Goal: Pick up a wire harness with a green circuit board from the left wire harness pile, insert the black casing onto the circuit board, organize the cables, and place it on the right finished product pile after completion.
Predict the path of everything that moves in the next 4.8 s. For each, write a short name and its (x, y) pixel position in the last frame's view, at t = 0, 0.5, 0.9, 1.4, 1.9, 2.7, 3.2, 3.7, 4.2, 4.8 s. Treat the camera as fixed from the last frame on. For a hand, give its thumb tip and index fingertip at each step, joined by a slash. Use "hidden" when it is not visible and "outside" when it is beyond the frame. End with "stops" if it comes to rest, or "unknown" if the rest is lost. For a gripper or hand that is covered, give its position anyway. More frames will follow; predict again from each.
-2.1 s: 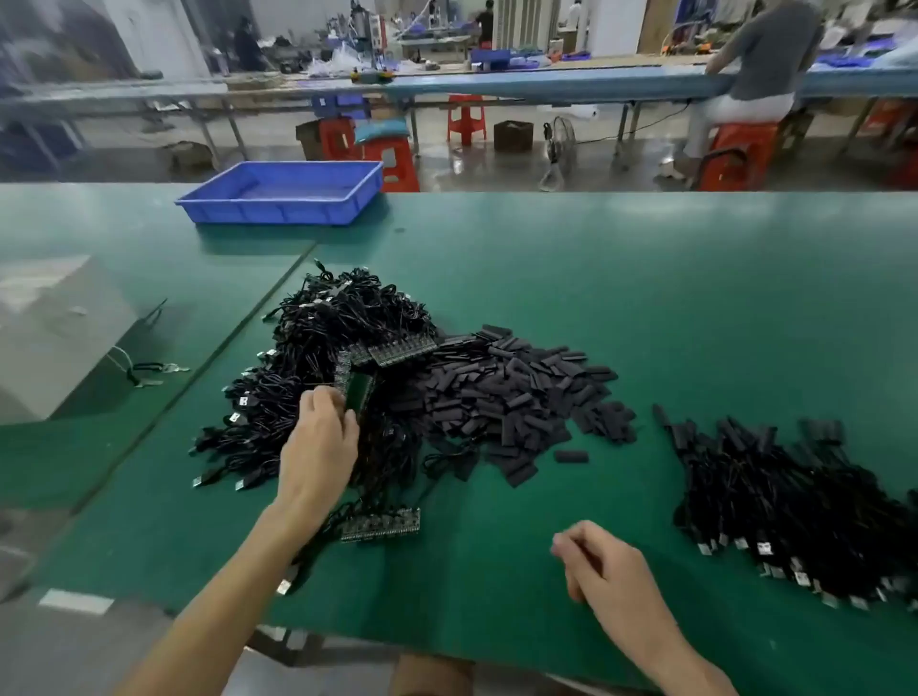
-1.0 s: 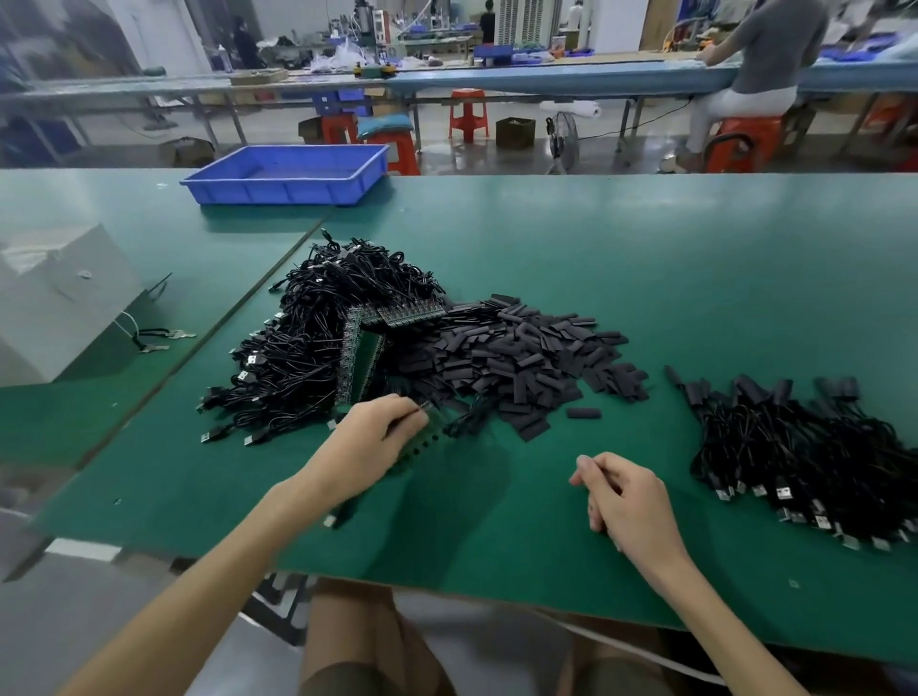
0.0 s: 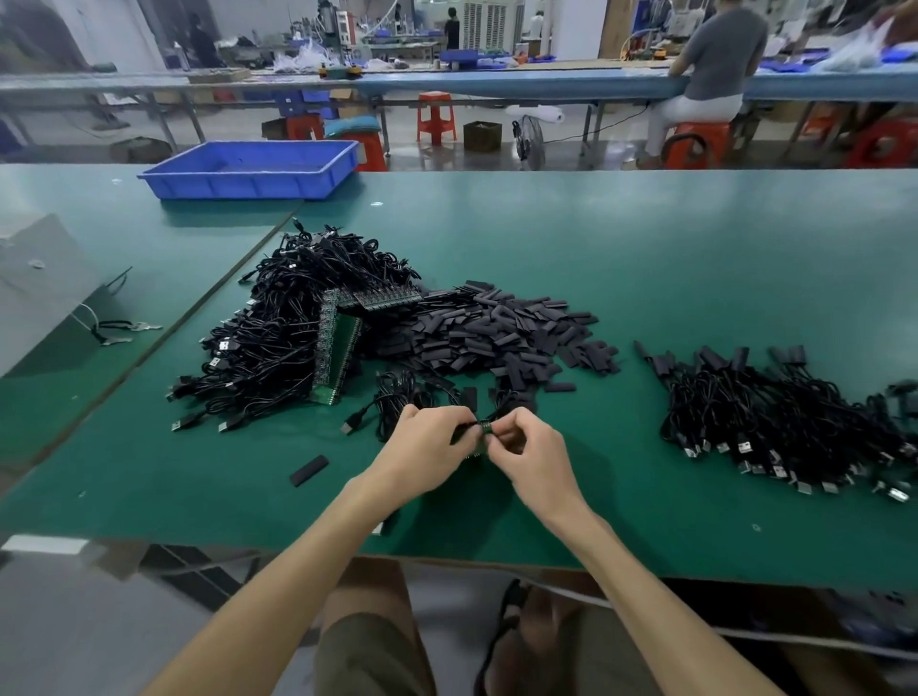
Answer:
green circuit board strip with black cables: (465, 435) (431, 432) (405, 430) (372, 427) stops
black USB cable with small green board: (498, 412) (507, 404) (522, 403) (515, 391) (446, 432) (480, 408) (480, 408) (481, 409) stops
left hand: (475, 421)/(470, 441) (432, 416)/(429, 416) (409, 413)/(411, 376) (500, 370)/(501, 359) (488, 397)/(491, 408) (478, 405)/(493, 412) (478, 399)/(486, 409) (478, 402)/(486, 409) (475, 404)/(485, 417) (474, 401)/(481, 419)
right hand: (488, 439)/(493, 441) (521, 408)/(519, 407) (551, 402)/(545, 394) (557, 398)/(543, 385) (505, 423)/(518, 394) (530, 406)/(522, 395) (516, 415)/(518, 404) (515, 418)/(516, 407) (506, 427)/(509, 410) (502, 423)/(508, 408)

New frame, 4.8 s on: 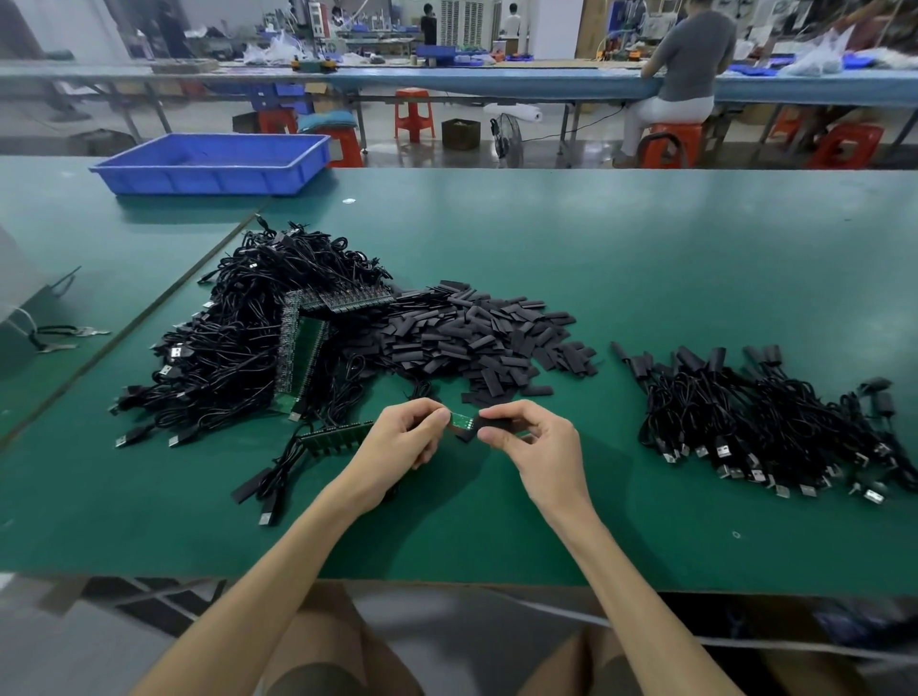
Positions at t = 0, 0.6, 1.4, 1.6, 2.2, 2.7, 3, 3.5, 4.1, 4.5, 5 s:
black USB cable with small green board: (452, 425) (453, 424) (450, 432) (450, 433) (449, 439) stops
flat black casing: (492, 425) (487, 429) (474, 429) (473, 430) (480, 434) (477, 434) (477, 436) (477, 434) (474, 435) stops
left hand: (447, 409)/(454, 429) (446, 410)/(451, 429) (458, 422)/(464, 429) stops

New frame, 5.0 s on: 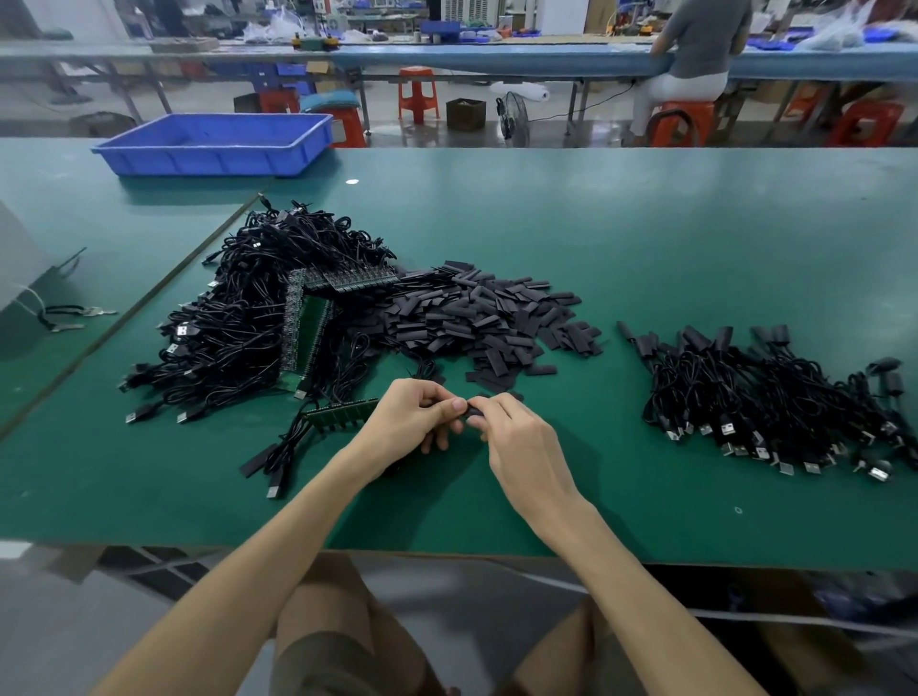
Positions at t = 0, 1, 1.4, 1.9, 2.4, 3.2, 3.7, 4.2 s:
black USB cable with small green board: (450, 418) (452, 416) (452, 417) (454, 414) (451, 421) (408, 459) stops

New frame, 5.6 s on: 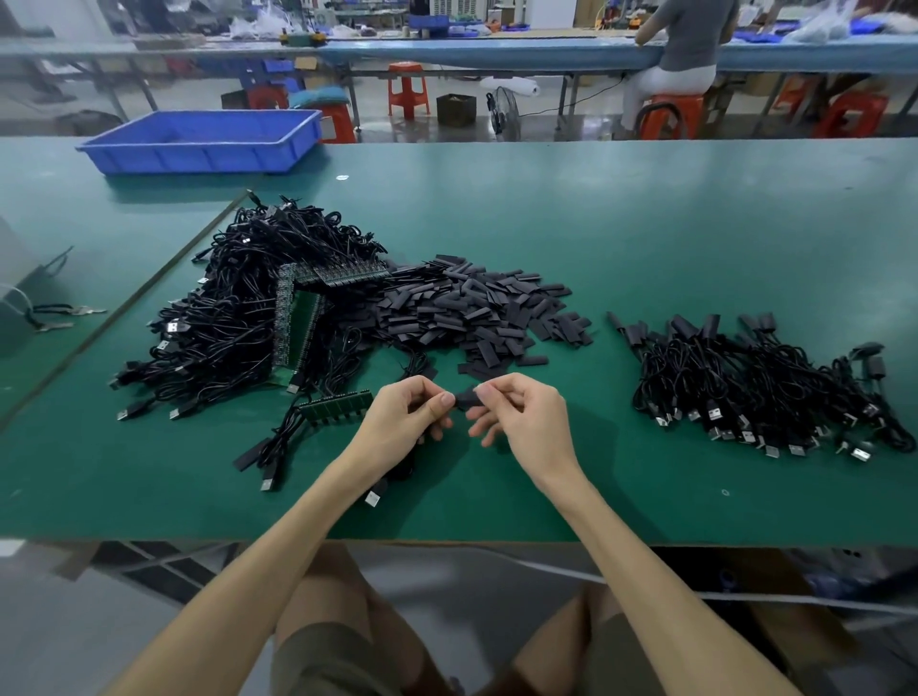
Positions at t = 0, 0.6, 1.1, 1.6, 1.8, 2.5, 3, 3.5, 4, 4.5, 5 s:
green circuit board strip with black cables: (336, 408) (336, 408) (336, 408) (336, 408) (336, 408) (336, 408) (345, 401) (436, 405) stops
black USB cable with small green board: (404, 452) (472, 442) (569, 365) (615, 380) (627, 383) (670, 376) stops
flat black casing: (469, 399) (508, 376) hidden hidden hidden hidden hidden hidden hidden hidden hidden
left hand: (449, 397)/(446, 407) (477, 420)/(465, 418) (560, 334)/(549, 357) (599, 374)/(591, 365) (603, 375)/(608, 378) (588, 346)/(611, 344) (350, 403)/(349, 392) (440, 401)/(442, 403) (446, 405)/(440, 410) (448, 401)/(441, 408) (448, 408)/(449, 396)
right hand: (484, 388)/(479, 397) (524, 367)/(514, 377) (485, 390)/(476, 396) (503, 414)/(498, 395) (498, 411)/(490, 398) (497, 410)/(487, 413) (475, 392)/(473, 391) (461, 406)/(455, 392) (453, 415)/(466, 415) stops

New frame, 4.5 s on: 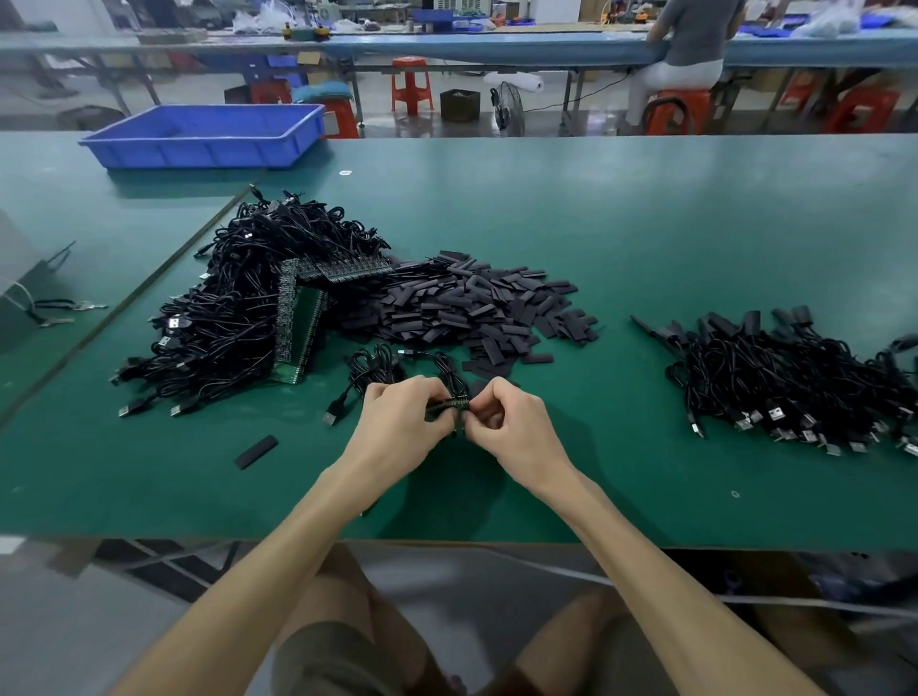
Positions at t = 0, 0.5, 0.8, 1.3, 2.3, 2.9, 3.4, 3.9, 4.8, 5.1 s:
green circuit board strip with black cables: (442, 408) (442, 410) (434, 408) (434, 423) (428, 438) (428, 438) (428, 424) hidden hidden hidden
black USB cable with small green board: (452, 383) (452, 381) (453, 382) (451, 385) (389, 370) (486, 374) (501, 374) (476, 386) (488, 383) (490, 381)
left hand: (453, 402)/(446, 410) (454, 410)/(455, 397) (448, 412)/(444, 396) (442, 437)/(441, 430) (350, 342)/(379, 321) (467, 372)/(490, 326) (430, 427)/(439, 410) (430, 344)/(433, 335) (418, 381)/(420, 390) (410, 375)/(413, 390)
right hand: (463, 417)/(476, 418) (463, 414)/(472, 414) (469, 406)/(481, 408) (467, 396)/(476, 399) (464, 404)/(459, 381) (496, 359)/(471, 386) (493, 372)/(487, 386) (469, 389)/(471, 400) (480, 383)/(480, 384) (482, 383)/(480, 384)

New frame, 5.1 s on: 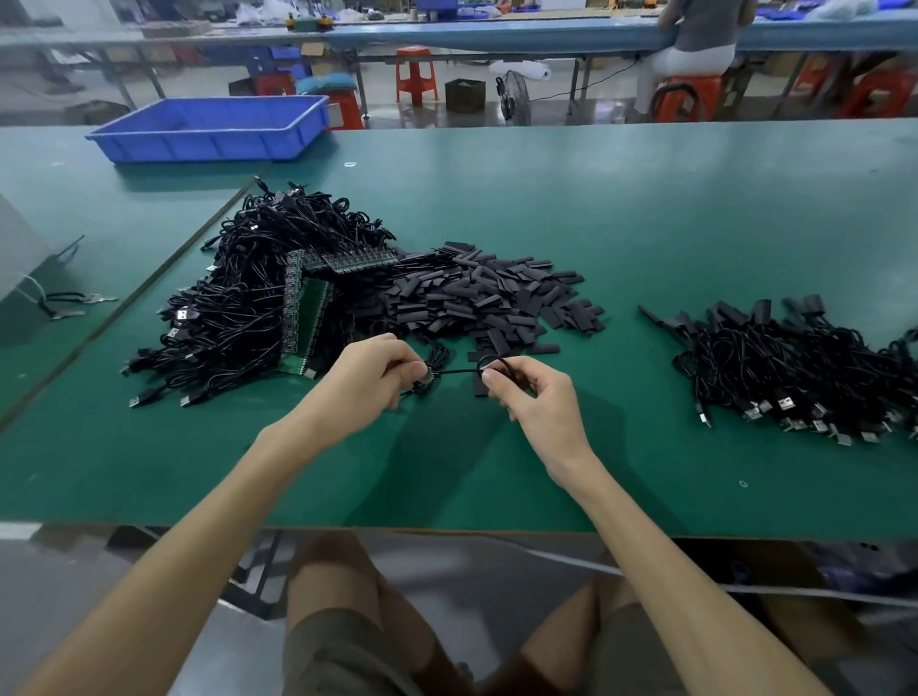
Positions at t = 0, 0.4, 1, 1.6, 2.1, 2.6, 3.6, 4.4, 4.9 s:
black USB cable with small green board: (495, 372) (475, 384) (578, 443) (588, 448) (586, 446) (581, 439) stops
flat black casing: hidden hidden hidden (475, 379) (465, 373) (452, 380) (451, 371) (452, 373) (458, 378)
left hand: (415, 365)/(418, 380) (436, 373)/(435, 380) (473, 375)/(481, 385) (476, 391)/(476, 382) (453, 375)/(464, 373) (466, 386)/(466, 381) (457, 375)/(449, 359) (449, 379)/(445, 362) (445, 380)/(455, 362)
right hand: (487, 374)/(485, 375) (464, 395)/(465, 356) (493, 383)/(485, 385) (523, 373)/(514, 383) (511, 373)/(505, 385) (486, 375)/(484, 383) (497, 374)/(490, 390) (485, 382)/(478, 398) (483, 383)/(475, 399)

